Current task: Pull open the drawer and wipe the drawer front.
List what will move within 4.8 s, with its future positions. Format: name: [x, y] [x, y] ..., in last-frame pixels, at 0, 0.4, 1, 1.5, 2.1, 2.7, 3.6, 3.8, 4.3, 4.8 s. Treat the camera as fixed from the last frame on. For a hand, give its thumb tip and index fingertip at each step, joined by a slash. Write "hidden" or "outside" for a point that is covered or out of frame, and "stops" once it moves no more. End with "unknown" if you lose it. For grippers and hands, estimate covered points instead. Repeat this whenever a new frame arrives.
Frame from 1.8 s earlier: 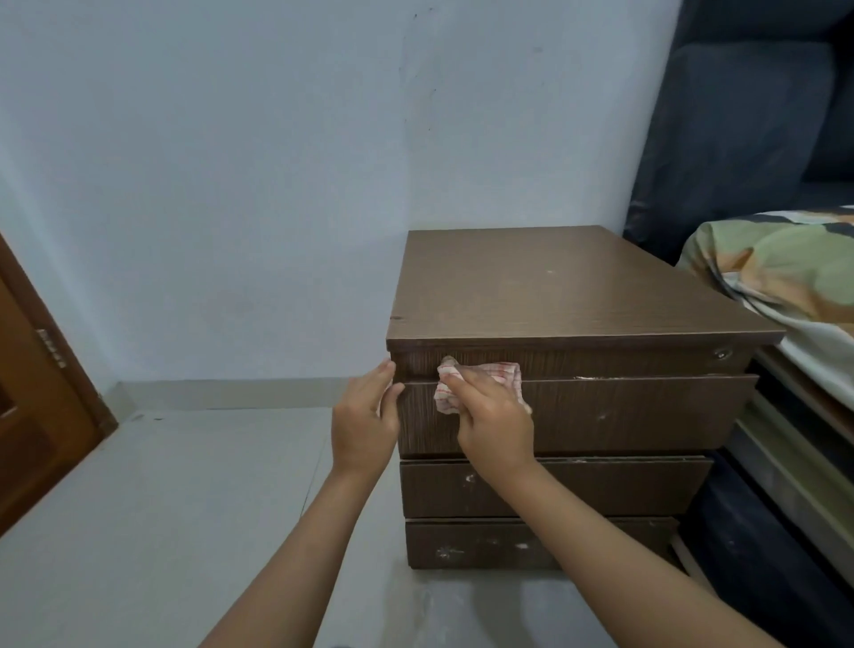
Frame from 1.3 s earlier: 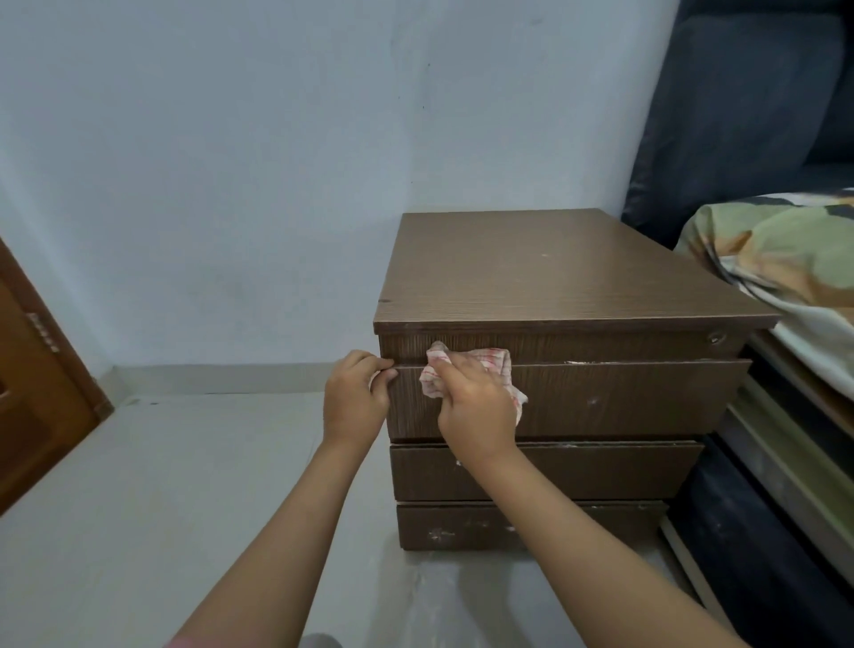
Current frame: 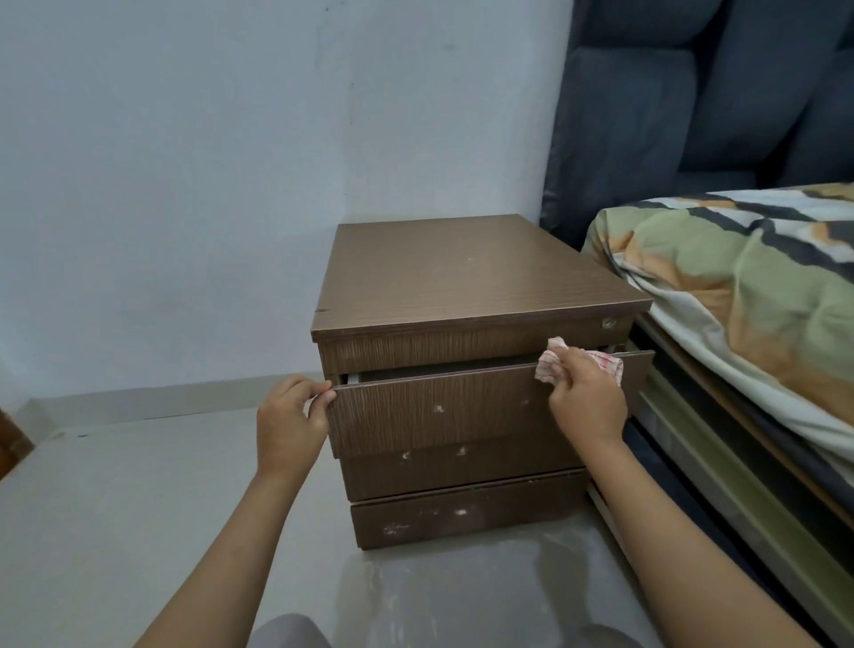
red and white checked cloth: [579, 363] [624, 358] [652, 359] [627, 376] [575, 392] [551, 401] [490, 423] [493, 414] [485, 419] [445, 438]
right hand: [563, 372]/[551, 350] [609, 364]/[598, 344] [652, 363]/[663, 345] [613, 361]/[644, 349] [565, 372]/[600, 371] [531, 383]/[569, 376] [459, 408]/[503, 396] [459, 396]/[506, 384] [454, 399]/[499, 393] [407, 424]/[454, 409]

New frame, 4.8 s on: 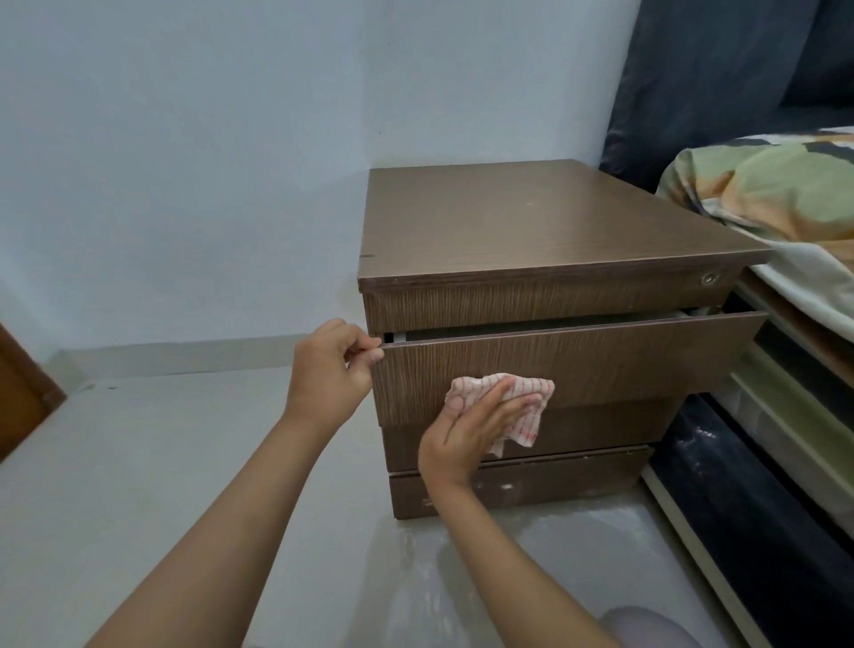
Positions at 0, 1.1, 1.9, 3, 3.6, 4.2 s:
red and white checked cloth: [503, 408] [504, 392] [572, 346] [565, 360] [553, 387] [464, 432]
tall brown wooden drawer: [560, 367] [548, 365] [546, 369] stops
brown wooden drawer: [534, 433] [534, 433] [534, 433] [533, 440] [535, 457] [533, 458]
left hand: [375, 351]/[375, 348] [368, 348]/[372, 346] [367, 332]/[370, 332] [388, 418]/[387, 414] [384, 433]/[386, 425] [386, 433]/[386, 429]
right hand: [458, 389]/[514, 375] [459, 378]/[510, 354] [523, 332]/[575, 303] [525, 355]/[566, 325] [525, 387]/[558, 351] [429, 419]/[460, 390]

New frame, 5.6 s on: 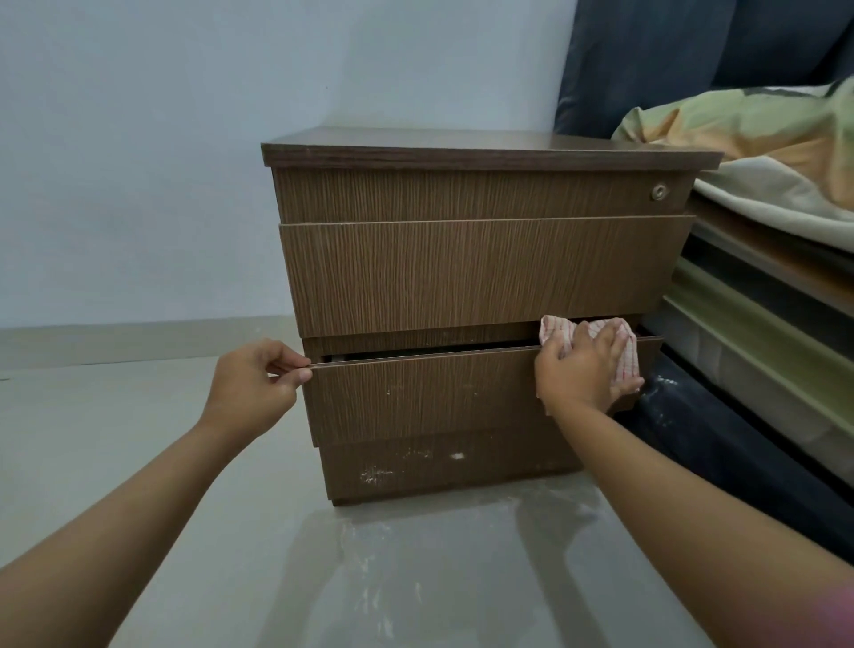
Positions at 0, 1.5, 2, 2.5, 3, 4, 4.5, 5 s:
red and white checked cloth: [591, 353] [628, 383] [601, 378] [541, 373] [488, 396] [390, 376] stops
left hand: [307, 370]/[308, 365] [305, 371]/[308, 368] [305, 371]/[308, 369] [306, 371]/[308, 368] [307, 368]/[309, 365] [305, 368]/[308, 364] [323, 347]/[303, 366] [331, 347]/[307, 367]
right hand: [560, 336]/[585, 321] [629, 364]/[662, 368] [575, 360]/[619, 352] [509, 359]/[555, 345] [454, 379]/[502, 367] [341, 376]/[373, 341] [337, 381]/[366, 343] [338, 380]/[374, 345]

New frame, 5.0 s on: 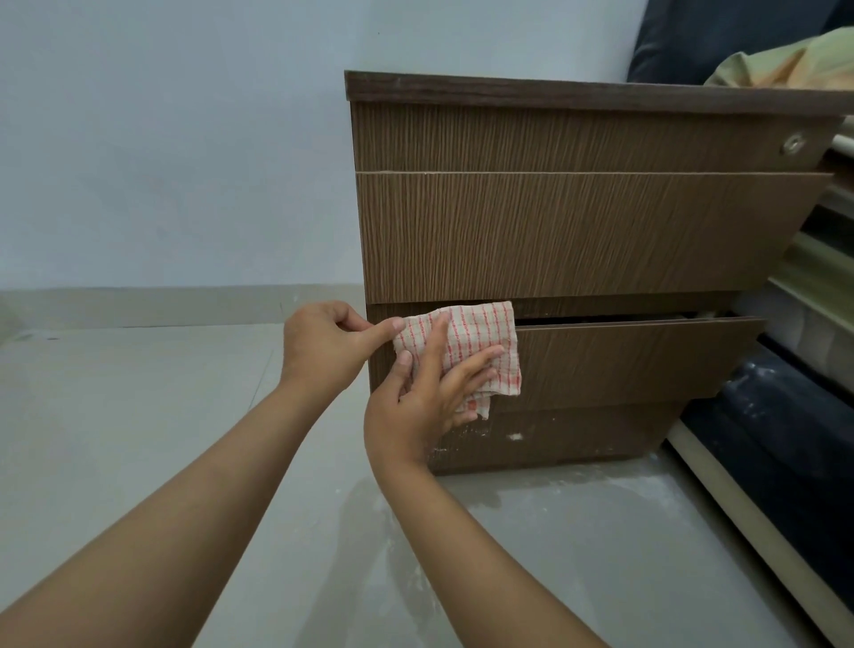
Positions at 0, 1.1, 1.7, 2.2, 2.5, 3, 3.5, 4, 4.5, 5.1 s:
red and white checked cloth: [462, 349] [447, 351] [440, 350] [445, 349] [448, 348] [433, 400] [422, 403] [431, 411] [528, 369] [524, 346]
brown wooden drawer: [560, 367] [562, 366] [560, 369] [560, 368] [560, 368] [559, 366] [558, 366] [559, 367] [553, 360] [550, 354]
left hand: [402, 315]/[375, 335] [379, 336]/[377, 331] [369, 339]/[371, 331] [370, 339]/[369, 332] [371, 338]/[371, 332] [369, 337]/[371, 334] [370, 336]/[370, 333] [369, 335]/[370, 333] [366, 329]/[370, 326] [364, 320]/[368, 317]
right hand: [406, 351]/[446, 314] [423, 334]/[432, 316] [411, 337]/[408, 325] [398, 331]/[396, 320] [402, 337]/[399, 329] [419, 380]/[435, 375] [417, 372]/[485, 375] [395, 380]/[469, 382] [512, 333]/[583, 341] [499, 307]/[574, 322]

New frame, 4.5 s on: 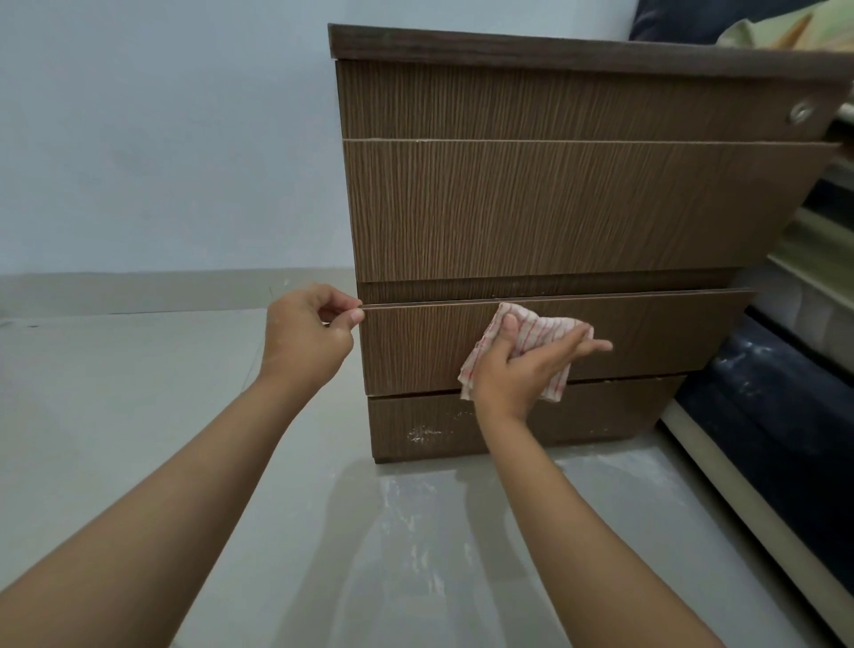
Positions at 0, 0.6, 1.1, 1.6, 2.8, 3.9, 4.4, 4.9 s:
red and white checked cloth: [524, 350] [520, 327] [528, 333] [520, 341] [521, 355] [488, 418] [551, 414] [627, 410]
left hand: [357, 310]/[361, 307] [354, 301]/[359, 298] [355, 300]/[359, 297] [372, 363]/[360, 308] [369, 412]/[369, 410] stops
right hand: [508, 313]/[581, 321] [495, 286]/[571, 301] [536, 296]/[586, 304] [509, 306]/[570, 307] [503, 332]/[553, 311] [457, 395]/[505, 383] [528, 391]/[561, 382] [618, 382]/[645, 378]

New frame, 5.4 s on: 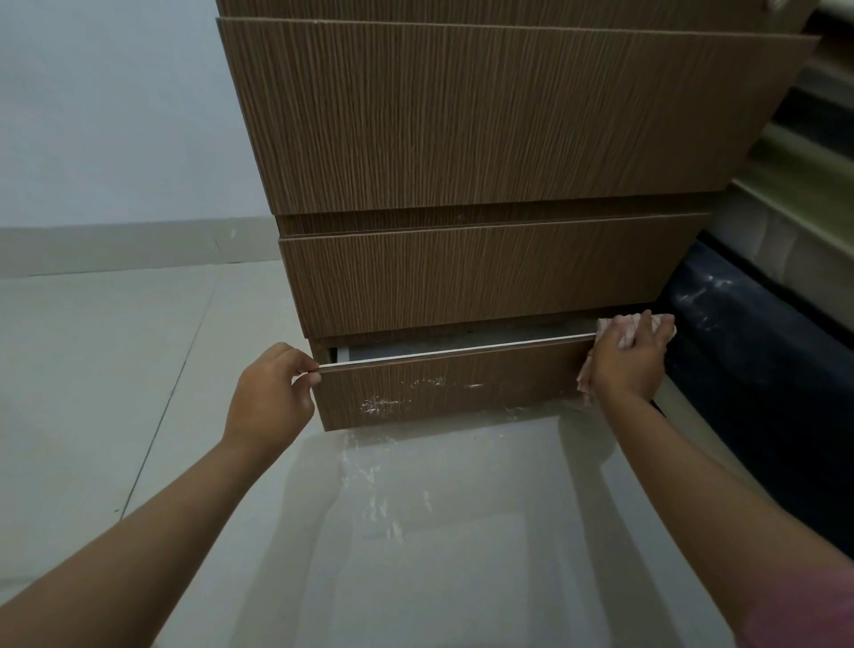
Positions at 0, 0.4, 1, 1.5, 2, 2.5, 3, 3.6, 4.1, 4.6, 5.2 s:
red and white checked cloth: [624, 347] [617, 356] [565, 371] [520, 379] [473, 402] [443, 407] [414, 412] [375, 421] [439, 404] [404, 405] [496, 353]
left hand: [309, 375]/[312, 371] [311, 375]/[314, 370] [310, 374]/[314, 370] [310, 373]/[312, 370] [305, 373]/[312, 369] [305, 371]/[311, 368] [308, 370]/[311, 365] [309, 370]/[312, 365] [309, 371]/[312, 366] [309, 369]/[312, 364] [306, 354]/[312, 351]
right hand: [622, 318]/[648, 311] [626, 333]/[662, 339] [574, 345]/[605, 356] [521, 352]/[558, 362] [475, 379]/[512, 386] [432, 387]/[479, 389] [382, 396]/[436, 389] [335, 406]/[388, 396] [402, 383]/[456, 377] [361, 392]/[415, 376] [462, 331]/[512, 327]

